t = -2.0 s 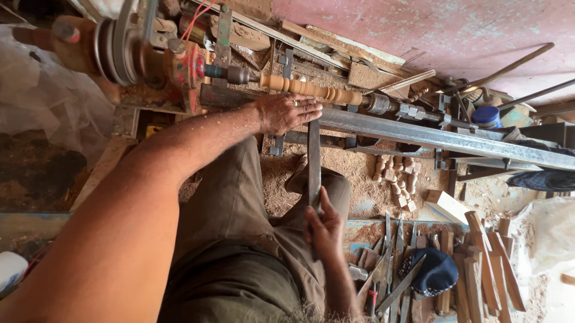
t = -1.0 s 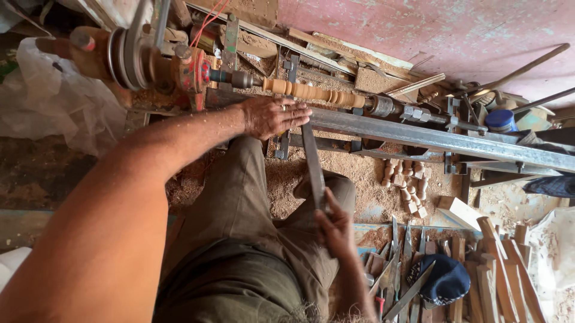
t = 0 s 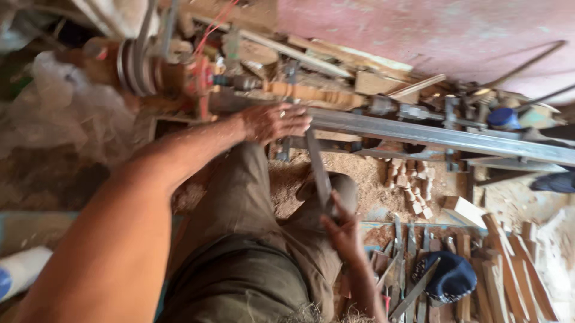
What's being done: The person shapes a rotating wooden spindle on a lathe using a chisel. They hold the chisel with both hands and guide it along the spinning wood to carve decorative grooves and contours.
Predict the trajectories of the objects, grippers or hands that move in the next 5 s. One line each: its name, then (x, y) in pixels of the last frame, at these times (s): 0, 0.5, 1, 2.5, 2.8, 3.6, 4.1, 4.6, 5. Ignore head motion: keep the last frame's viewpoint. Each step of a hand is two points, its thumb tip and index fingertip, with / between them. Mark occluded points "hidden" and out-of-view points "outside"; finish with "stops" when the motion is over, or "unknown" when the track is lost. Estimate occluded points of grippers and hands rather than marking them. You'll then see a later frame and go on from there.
long flat steel chisel: (318, 168) (352, 175) (341, 171) (382, 276) (400, 219) (324, 168) (324, 165) (332, 162) (341, 158)
left hand: (287, 129)/(313, 122) (338, 134)/(359, 129) (336, 125)/(354, 126) (374, 322)/(413, 302) (413, 201)/(423, 217) (288, 148)/(325, 122) (288, 124)/(327, 120) (288, 116)/(328, 119) (291, 120)/(327, 117)
right hand: (322, 219)/(334, 194) (346, 218)/(361, 198) (330, 212)/(346, 193) outside (409, 287)/(421, 265) (317, 211)/(333, 191) (315, 209)/(330, 191) (332, 210)/(345, 189) (351, 205)/(355, 184)

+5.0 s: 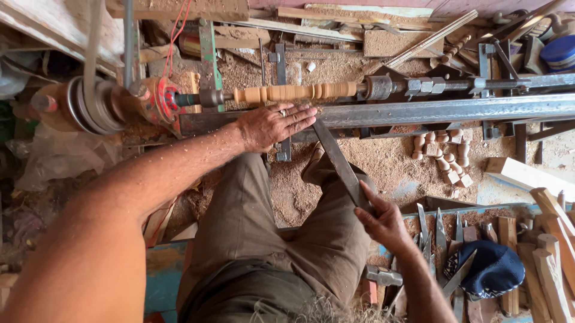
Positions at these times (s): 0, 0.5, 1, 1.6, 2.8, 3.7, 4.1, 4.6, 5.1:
long flat steel chisel: (339, 161) (337, 160) (317, 168) (324, 164) (315, 169) (303, 170) (308, 168) (320, 159) (292, 173)
left hand: (276, 127)/(314, 118) (288, 125)/(306, 121) (288, 123)/(306, 119) (290, 121)/(305, 116) (278, 126)/(300, 120) (277, 125)/(296, 117) (276, 124)/(296, 116) (275, 123)/(293, 115) (274, 126)/(289, 117)
right hand: (357, 213)/(360, 185) (359, 211)/(358, 184) (320, 224)/(334, 196) (336, 219)/(345, 190) (324, 219)/(336, 190) (304, 223)/(318, 196) (316, 220)/(328, 192) (344, 207)/(348, 177) (286, 227)/(304, 199)

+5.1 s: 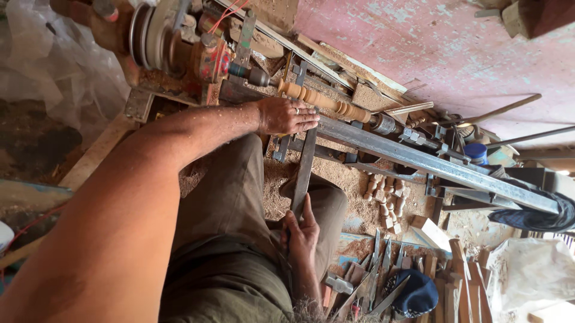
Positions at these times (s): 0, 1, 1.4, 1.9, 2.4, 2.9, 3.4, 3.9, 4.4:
long flat steel chisel: (305, 169) (303, 168) (316, 167) (325, 166) (328, 166) (355, 187) (348, 178) (338, 178) (361, 181)
left hand: (301, 125)/(317, 122) (303, 124)/(318, 122) (301, 125)/(313, 121) (300, 126)/(311, 119) (304, 120)/(311, 116) (340, 146)/(357, 142) (335, 135)/(350, 137) stops
right hand: (287, 214)/(306, 195) (285, 214)/(303, 195) (315, 216)/(326, 193) (334, 210)/(338, 185) (338, 212)/(343, 189) (349, 231)/(362, 211) (342, 226)/(352, 207) (319, 223)/(337, 206) (365, 225)/(368, 204)

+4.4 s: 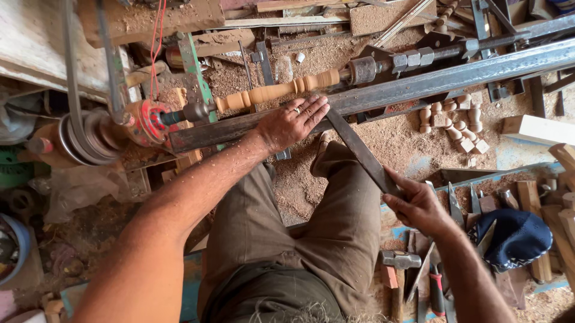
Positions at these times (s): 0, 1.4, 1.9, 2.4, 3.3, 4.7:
long flat steel chisel: (359, 151) (341, 158) (356, 152) (373, 143) (336, 158) (330, 161)
left hand: (309, 116)/(326, 105) (313, 109)/(339, 103) (309, 108)/(337, 103) (314, 109)/(333, 101) stops
right hand: (385, 199)/(383, 170) (338, 213)/(355, 187) (369, 208)/(374, 178) (402, 187)/(395, 160) (329, 213)/(346, 186) (321, 214)/(338, 187)

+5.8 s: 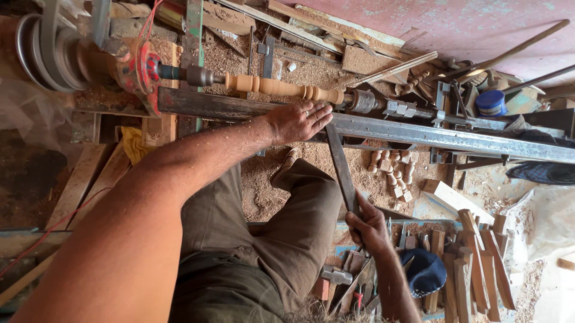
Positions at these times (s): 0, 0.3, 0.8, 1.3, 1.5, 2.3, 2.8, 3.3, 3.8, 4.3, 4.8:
long flat steel chisel: (341, 166) (344, 160) (330, 167) (313, 168) (329, 168) (321, 167) (327, 169) (342, 165) (342, 165) (320, 171) (346, 227)
left hand: (313, 120)/(329, 114) (310, 116)/(327, 113) (309, 116)/(329, 113) (310, 117)/(327, 115) (314, 124)/(328, 123) (314, 127)/(327, 122) (313, 124)/(330, 121) (312, 123)/(330, 120) (314, 123)/(331, 119) (313, 115)/(332, 116) (346, 224)/(342, 213)
right hand: (348, 215)/(356, 189) (359, 209)/(361, 184) (329, 221)/(340, 197) (296, 219)/(316, 197) (335, 219)/(340, 197) (315, 219)/(327, 196) (328, 218)/(336, 196) (355, 211)/(356, 190) (354, 211)/(353, 189) (311, 219)/(326, 197) (382, 277)/(395, 275)

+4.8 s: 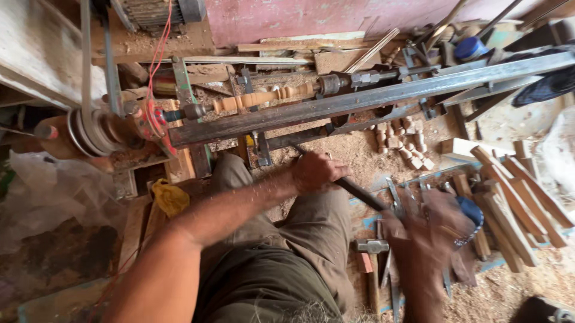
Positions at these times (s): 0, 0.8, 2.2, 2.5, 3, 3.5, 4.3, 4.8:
long flat steel chisel: (352, 188) (326, 194) (326, 155) (330, 152) (324, 153) (312, 158) (312, 157) (320, 156)
left hand: (348, 182)/(343, 176) (330, 155)/(338, 161) (287, 121)/(316, 116) stops
right hand: (400, 220)/(412, 214) (322, 218)/(338, 200) (336, 200)/(345, 179) (348, 194)/(352, 173) (334, 199)/(342, 178) (309, 204)/(322, 183) (310, 203)/(324, 182) (327, 202)/(335, 180)

